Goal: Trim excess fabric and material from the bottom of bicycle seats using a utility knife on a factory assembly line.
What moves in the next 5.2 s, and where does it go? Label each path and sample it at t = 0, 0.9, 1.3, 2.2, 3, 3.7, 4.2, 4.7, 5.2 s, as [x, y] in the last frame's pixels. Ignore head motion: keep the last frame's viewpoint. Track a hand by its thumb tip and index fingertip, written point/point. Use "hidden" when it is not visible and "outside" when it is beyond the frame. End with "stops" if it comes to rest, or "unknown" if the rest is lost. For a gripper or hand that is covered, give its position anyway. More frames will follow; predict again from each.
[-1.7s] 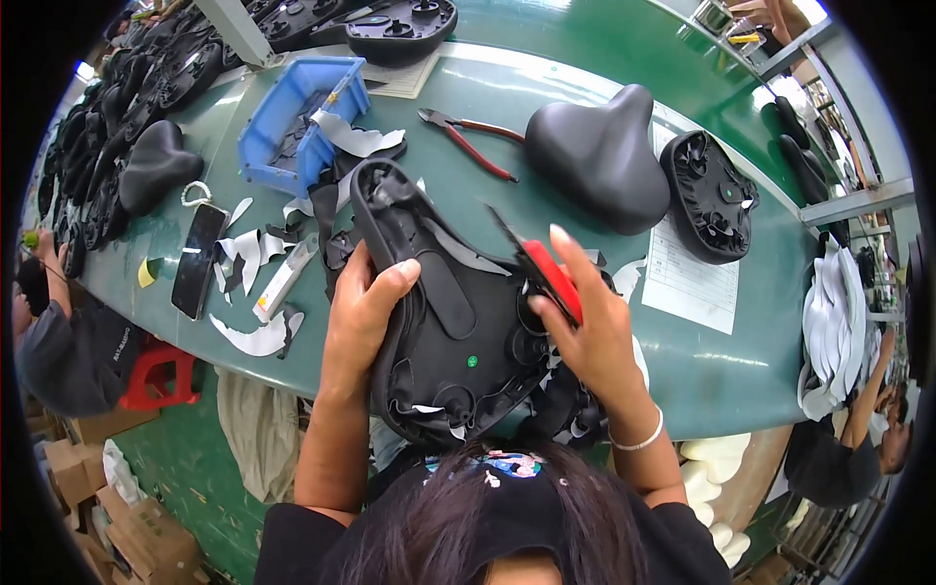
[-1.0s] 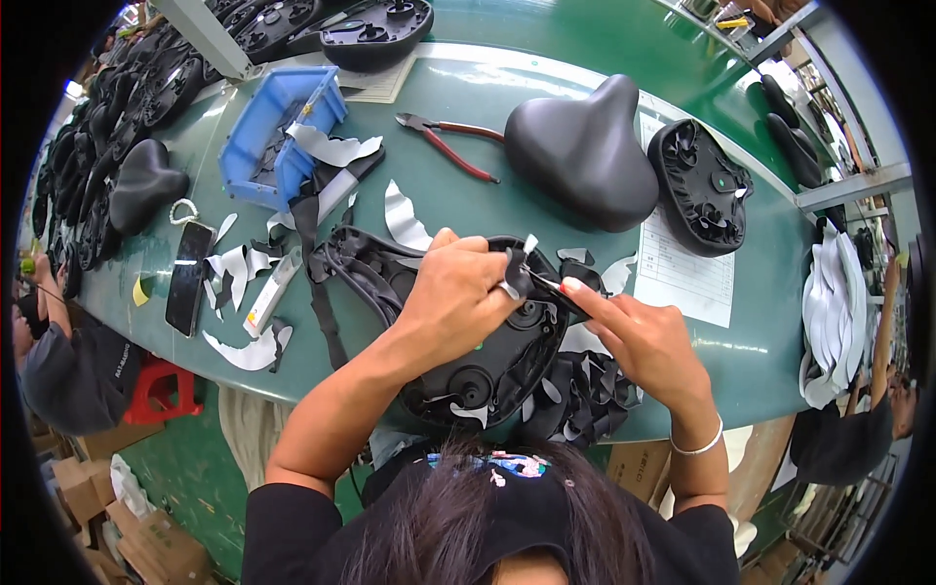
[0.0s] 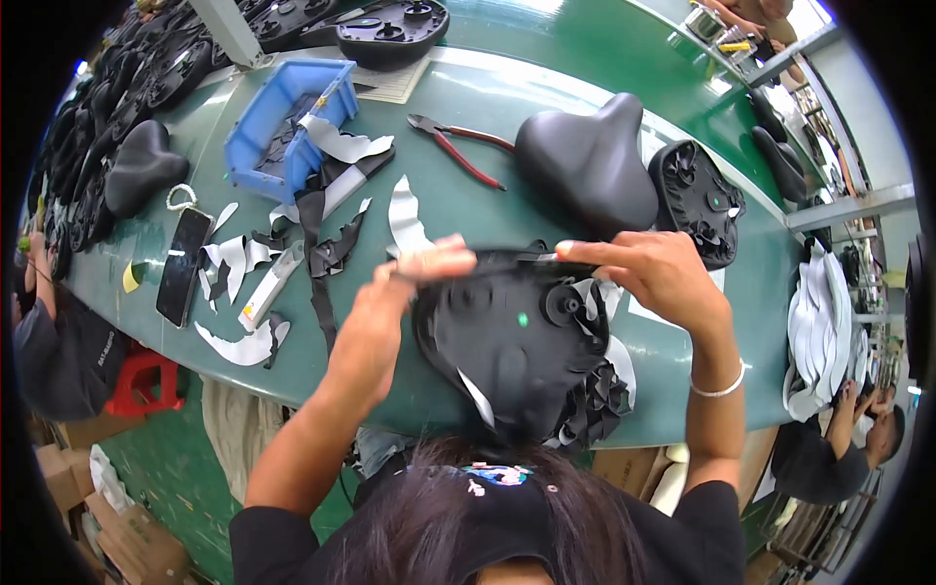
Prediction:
red utility knife: [567, 257] [622, 371] [648, 392] [496, 352] [544, 323] [622, 244] [552, 315] [556, 296] [588, 262]
black bicycle seat: [509, 339] [540, 353] outside stops
black bicycle seat: [588, 164] [588, 164] [588, 164] [535, 202] [437, 286] [459, 341] [459, 345] [461, 291] [508, 337]
black and white fabric strip: hidden hidden hidden hidden hidden [553, 275] [481, 294] [487, 184] [404, 354]
left hand: [395, 248]/[459, 265] [470, 61]/[492, 109] [401, 228]/[365, 198] [395, 202]/[436, 208] [429, 214]/[418, 214] [468, 324]/[450, 265] [488, 263]/[480, 289] [474, 175]/[455, 185] [291, 300]/[353, 372]
right hand: [599, 279]/[565, 248] [635, 403]/[632, 358] [613, 409]/[623, 379] [540, 338]/[527, 310] [566, 366]/[551, 317] [574, 284]/[596, 233] [580, 360]/[562, 311] [577, 349]/[568, 293] [625, 270]/[581, 253]

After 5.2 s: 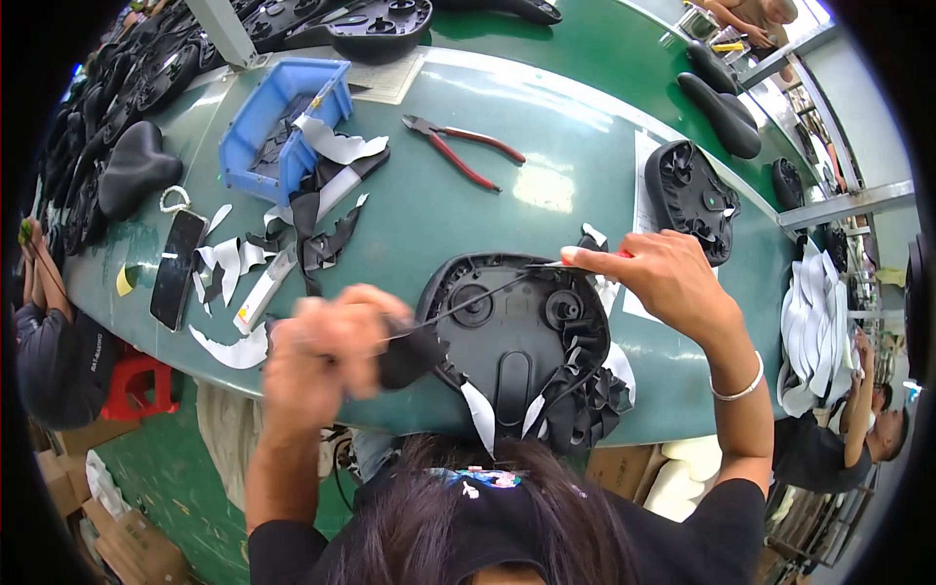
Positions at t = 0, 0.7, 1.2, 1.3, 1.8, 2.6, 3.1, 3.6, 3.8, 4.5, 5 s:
red utility knife: [588, 260] [603, 282] [576, 374] [618, 314] [532, 153] [545, 364] [596, 381] [590, 391] [610, 358] [573, 404] [729, 129]
black bicycle seat: [512, 333] [505, 304] [482, 281] [468, 285] [465, 300] [451, 287] [466, 300] [466, 300] [466, 300] [457, 293] [441, 62]
black and white fabric strip: [409, 351] [514, 84] stops
left hand: [297, 297]/[358, 369] [474, 327]/[462, 291] [466, 343]/[407, 270] [460, 346]/[395, 280] [504, 227]/[481, 216] [282, 131]/[300, 154] [291, 152]/[316, 179] [300, 370]/[300, 354] [454, 409]/[466, 380] [509, 325]/[504, 310] [400, 90]/[417, 107]
right hand: [625, 269]/[581, 251] [629, 320]/[616, 268] [579, 390]/[602, 337] [585, 344]/[623, 292] [529, 209]/[538, 174] [560, 396]/[564, 343] [584, 409]/[595, 362] [588, 415]/[595, 370] [596, 389]/[615, 345] [598, 427]/[575, 390] [729, 107]/[715, 127]

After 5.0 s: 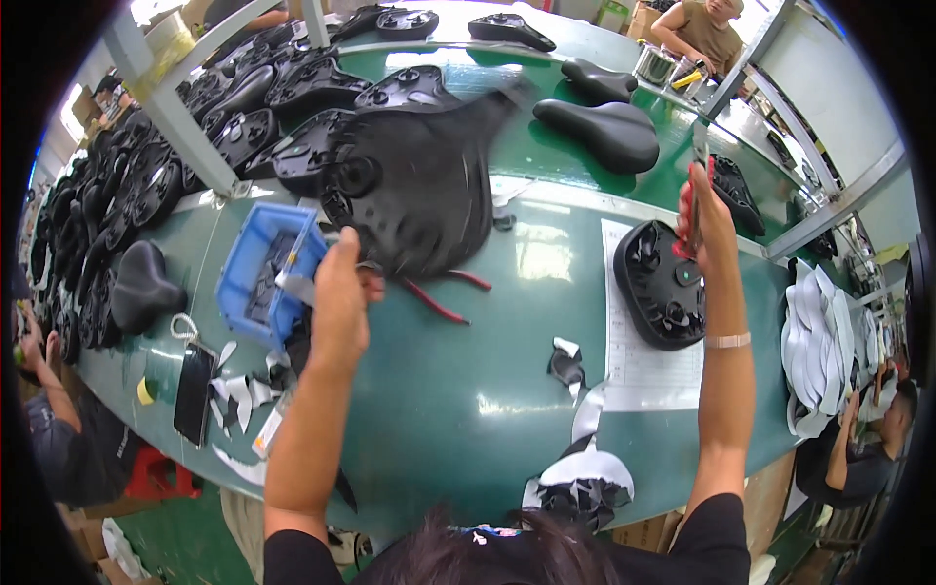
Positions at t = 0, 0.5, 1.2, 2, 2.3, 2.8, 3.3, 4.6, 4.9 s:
red utility knife: [695, 197] [619, 135] [564, 409] [544, 460] [515, 375] [562, 408] [537, 425] [556, 438] [563, 426]
black bicycle seat: [409, 183] [434, 120] stops
black bicycle seat: [603, 132] [574, 122] [446, 399] [432, 424] [438, 438] [446, 447] [451, 448] [478, 458] [465, 467]
left hand: [367, 237]/[387, 248] [496, 296]/[490, 297] [412, 337]/[421, 303] [374, 373]/[381, 348] [361, 410]/[359, 381] [492, 402]/[470, 406] [463, 384]/[477, 402] [353, 395]/[348, 390] [482, 330]/[481, 358]
right hand: [691, 174]/[681, 198] [607, 134]/[605, 127] [577, 427]/[574, 390] [553, 491]/[554, 448] [518, 402]/[529, 351] [552, 434]/[557, 389] [561, 465]/[547, 422] [584, 459]/[562, 425] [584, 450]/[564, 413]

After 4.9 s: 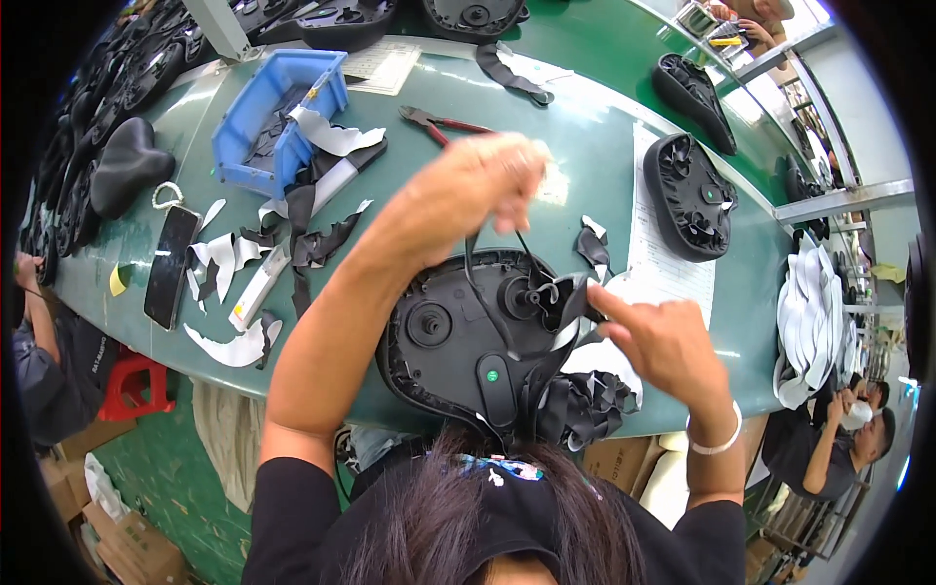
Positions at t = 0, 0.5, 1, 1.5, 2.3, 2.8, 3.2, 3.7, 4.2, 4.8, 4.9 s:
red utility knife: [591, 304] [580, 378] [723, 105] outside [645, 129] [637, 92] [553, 252] [550, 314] [598, 196] [525, 271] [542, 312]
black bicycle seat: [475, 344] [463, 329] [419, 15] outside outside outside hidden hidden hidden hidden hidden
black bicycle seat: outside outside outside outside [510, 144] [450, 214] [436, 238] [435, 261] [421, 307] [441, 333] [435, 310]
black bicycle seat: [692, 99] [692, 99] [692, 99] [692, 99] [692, 99] [611, 55] [587, 69] stops
left hand: [538, 158]/[527, 196] [287, 108]/[258, 105] [378, 48]/[400, 60] [519, 171]/[513, 170] [462, 102]/[472, 110] [412, 152]/[415, 159] [454, 146]/[452, 159] [435, 180]/[425, 186] [353, 252]/[315, 230] [482, 274]/[456, 283] [416, 189]/[422, 214]
right hand: [610, 336]/[595, 289] [564, 408]/[590, 352] [695, 97]/[702, 89] outside [632, 134]/[621, 109] [630, 81]/[630, 84] [589, 279]/[572, 229] [567, 353]/[565, 294] [561, 232]/[575, 189] [571, 309]/[533, 260] [576, 347]/[549, 299]

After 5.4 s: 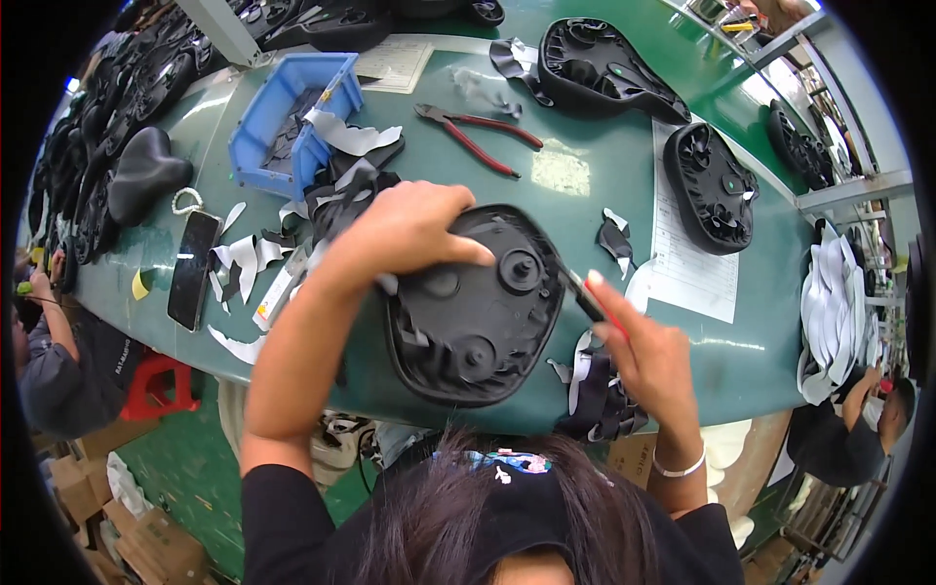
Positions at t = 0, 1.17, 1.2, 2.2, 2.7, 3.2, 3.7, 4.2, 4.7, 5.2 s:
red utility knife: [588, 300] [550, 321] [551, 332] [558, 168] [570, 260] [590, 284] [617, 113] [630, 268] [569, 336] [603, 246]
black bicycle seat: [471, 304] [460, 254] [459, 263] [478, 288] [487, 285] [496, 287] outside [541, 34] stops
black bicycle seat: [603, 69] [603, 69] [603, 69] [603, 69] [603, 69] [603, 69] [619, 69] [481, 275] [474, 289] [471, 316]
left hand: [481, 264]/[458, 209] [429, 284]/[380, 223] [429, 288]/[375, 229] [524, 226]/[506, 211] [436, 153]/[445, 149] [459, 246]/[420, 244] [486, 78]/[494, 100] [472, 193]/[466, 184] [457, 213]/[450, 206] [400, 262]/[376, 240]
right hand: [606, 334]/[601, 276] [554, 363]/[565, 303] [552, 372]/[565, 313] [544, 223]/[549, 172] [596, 304]/[580, 243] [571, 299]/[582, 270] [596, 110]/[600, 109] [616, 302]/[629, 252] [572, 375]/[579, 322] [584, 281]/[603, 218]

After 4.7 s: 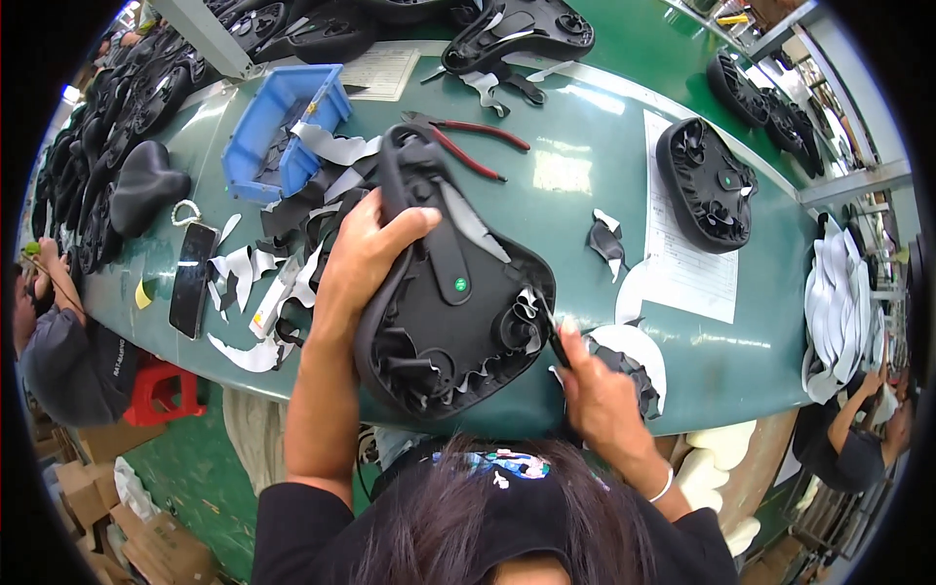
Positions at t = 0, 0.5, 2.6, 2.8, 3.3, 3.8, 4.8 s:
red utility knife: [556, 339] [584, 245] [601, 312] [602, 301] [600, 389] [680, 295] [657, 63]
black bicycle seat: [450, 295] [452, 317] [506, 346] [499, 355] [507, 361] [477, 326] outside
black bicycle seat: [736, 89] [736, 89] [736, 89] [736, 89] [736, 89] [736, 89] [654, 28]
left hand: [431, 220]/[428, 213] [377, 271]/[357, 250] [398, 226]/[394, 209] [526, 279]/[512, 278] [162, 138]/[218, 181] [473, 235]/[470, 219] [553, 192]/[543, 195]
right hand: [561, 379]/[564, 325] [566, 282]/[583, 217] [631, 345]/[616, 296] [620, 331]/[605, 280] [596, 416]/[613, 366] [697, 298]/[674, 286] [649, 50]/[654, 56]

